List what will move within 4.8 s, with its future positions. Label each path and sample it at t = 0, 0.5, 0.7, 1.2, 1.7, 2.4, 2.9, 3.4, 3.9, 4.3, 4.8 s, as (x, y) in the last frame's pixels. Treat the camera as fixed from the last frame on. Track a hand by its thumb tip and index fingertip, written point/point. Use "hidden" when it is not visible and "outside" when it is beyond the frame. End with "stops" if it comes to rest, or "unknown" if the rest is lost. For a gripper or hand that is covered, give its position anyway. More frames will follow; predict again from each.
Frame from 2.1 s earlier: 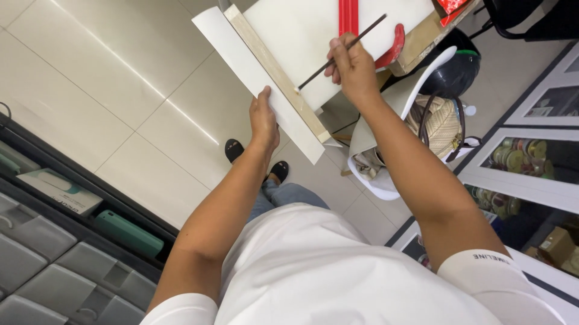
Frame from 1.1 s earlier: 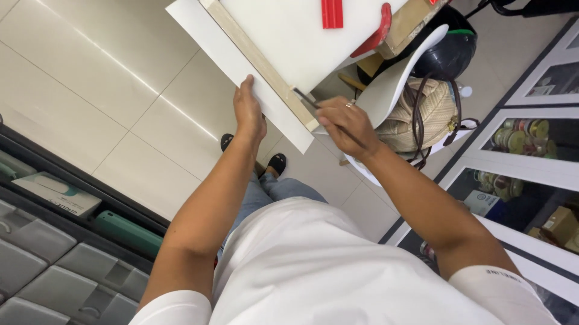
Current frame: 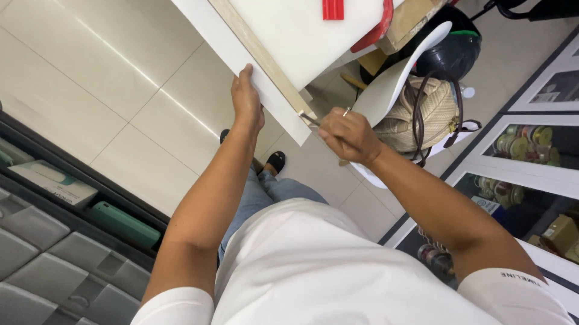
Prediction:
thin dark glue brush: (326, 132) (346, 145) (344, 145) (362, 140) outside hidden hidden hidden hidden hidden hidden
red plastic squeegee: (333, 6) (333, 6) (333, 6) (333, 6) (333, 6) outside (241, 107) (240, 85) (247, 81) (251, 80) (281, 90)
wooden panel with white paper covering: (246, 61) (250, 60) (252, 60) (252, 60) (246, 43) (243, 2) (266, 46) (270, 46) (274, 41) (272, 36) (270, 30)
left hand: (247, 61)/(243, 64) (251, 67)/(256, 65) (251, 65)/(257, 65) (253, 68)/(257, 63) (274, 66)/(259, 61) (253, 29)/(271, 10) (270, 48)/(270, 40) (270, 42)/(273, 34) (272, 39)/(275, 31) (224, 33)/(258, 29) (233, 19)/(266, 25)
right hand: (321, 133)/(320, 135) (341, 145)/(338, 144) (339, 150)/(336, 149) (357, 142)/(351, 141) outside outside (245, 62)/(240, 84) (254, 31)/(243, 45) (273, 38)/(247, 45) (274, 45)/(248, 55) (270, 70)/(302, 76)

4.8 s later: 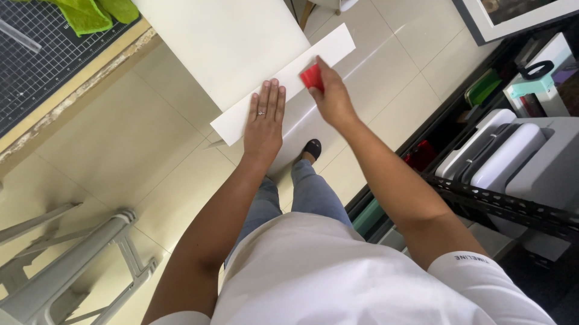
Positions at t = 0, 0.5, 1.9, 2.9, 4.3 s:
red plastic squeegee: (313, 79) (294, 83) (269, 108) (314, 63) (251, 107)
left hand: (272, 117)/(282, 88) (268, 115)/(260, 85) (268, 118)/(258, 87) (244, 138)/(186, 113) (236, 132)/(206, 119)
right hand: (312, 88)/(320, 57) (309, 99)/(297, 67) (280, 115)/(273, 94) (307, 88)/(304, 60) (259, 121)/(239, 102)

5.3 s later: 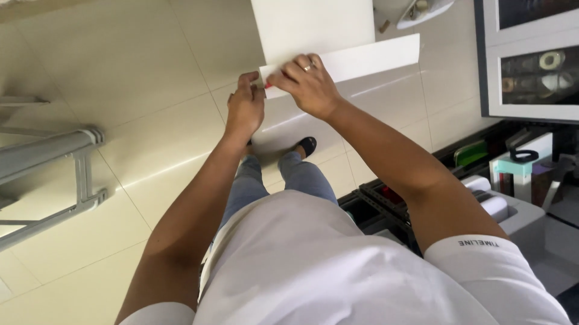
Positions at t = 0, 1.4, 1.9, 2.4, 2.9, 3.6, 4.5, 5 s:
red plastic squeegee: (271, 85) (300, 79) (271, 91) (332, 70) (378, 60) (305, 77) (380, 58) (378, 56)
wooden panel with white paper covering: (341, 65) (338, 68) (327, 73) (304, 79) (303, 78) (302, 78) (306, 78) (304, 82)
left hand: (256, 88)/(257, 76) (276, 102)/(249, 52) (262, 105)/(239, 59) (241, 113)/(215, 65) (242, 113)/(217, 65) (239, 112)/(218, 66) (339, 100)/(346, 75) (341, 96)/(352, 65)
right hand: (290, 71)/(271, 78) (314, 96)/(315, 87) (281, 104)/(275, 80) (331, 62)/(353, 87) (388, 81)/(394, 50) (314, 93)/(307, 71) (389, 78)/(394, 46) (395, 61)/(382, 46)

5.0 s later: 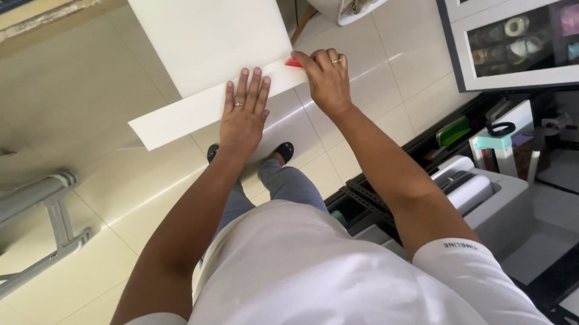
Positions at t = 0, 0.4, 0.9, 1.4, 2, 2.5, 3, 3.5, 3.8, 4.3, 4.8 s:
red plastic squeegee: (296, 63) (291, 79) (283, 71) (230, 91) (227, 102) (291, 72) (308, 62) (329, 89) (325, 76) (308, 81) (303, 82)
left hand: (267, 110)/(268, 78) (266, 108)/(265, 78) (243, 109)/(234, 82) (246, 107)/(210, 77) (233, 117)/(215, 84) (235, 115)/(218, 88) (232, 113)/(228, 95) (287, 88)/(304, 76) (292, 92)/(303, 76) (292, 96)/(296, 82) (277, 99)/(276, 69)
right hand: (316, 66)/(296, 53) (312, 74)/(287, 75) (293, 70)/(278, 62) (263, 90)/(223, 84) (239, 111)/(230, 92) (310, 97)/(298, 60) (326, 89)/(314, 50) (330, 99)/(321, 68) (329, 78)/(323, 70) (318, 78)/(310, 76) (307, 81)/(305, 76)

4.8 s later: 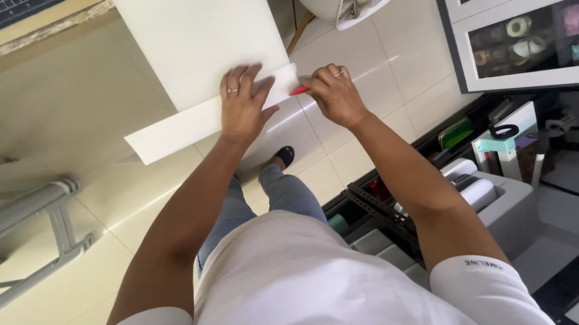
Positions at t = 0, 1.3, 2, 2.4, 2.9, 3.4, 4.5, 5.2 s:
red plastic squeegee: (300, 90) (257, 89) (273, 100) (244, 107) (266, 92) (301, 79) (194, 120) (290, 82)
wooden panel with white paper covering: (214, 114) (211, 115) (217, 113) (217, 113) (211, 110) (240, 103) (252, 102) (251, 103)
left hand: (275, 108)/(273, 78) (254, 116)/(223, 85) (248, 119)/(241, 103) (241, 122)/(233, 107) (200, 137)/(183, 124) (193, 144)/(130, 111) (203, 137)/(149, 108) (212, 136)/(151, 104)
right hand: (305, 90)/(303, 85) (266, 89)/(257, 84) (281, 111)/(277, 92) (255, 116)/(250, 95) (274, 105)/(272, 96) (305, 90)/(310, 67) (215, 130)/(196, 108) (301, 89)/(294, 69)

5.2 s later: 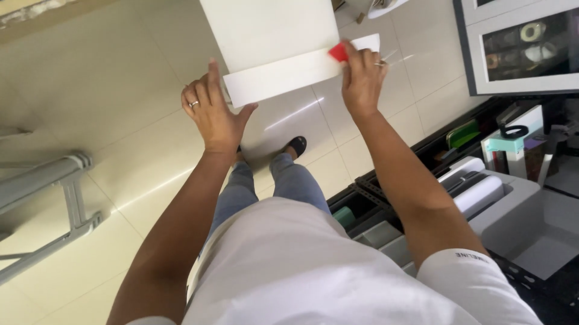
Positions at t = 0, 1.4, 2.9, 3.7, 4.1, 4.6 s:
red plastic squeegee: (339, 53) (303, 65) (242, 89) (236, 98) (231, 89) (250, 79)
left hand: (258, 105)/(211, 65) (259, 94)/(248, 88) (234, 99)/(218, 78) (235, 99)/(221, 82) (236, 101)/(223, 84) (235, 101)/(224, 87)
right hand: (348, 62)/(345, 40) (312, 68)/(303, 56) (249, 89)/(243, 84) (247, 95)/(239, 93) (251, 80)/(233, 84) (258, 79)/(250, 71)

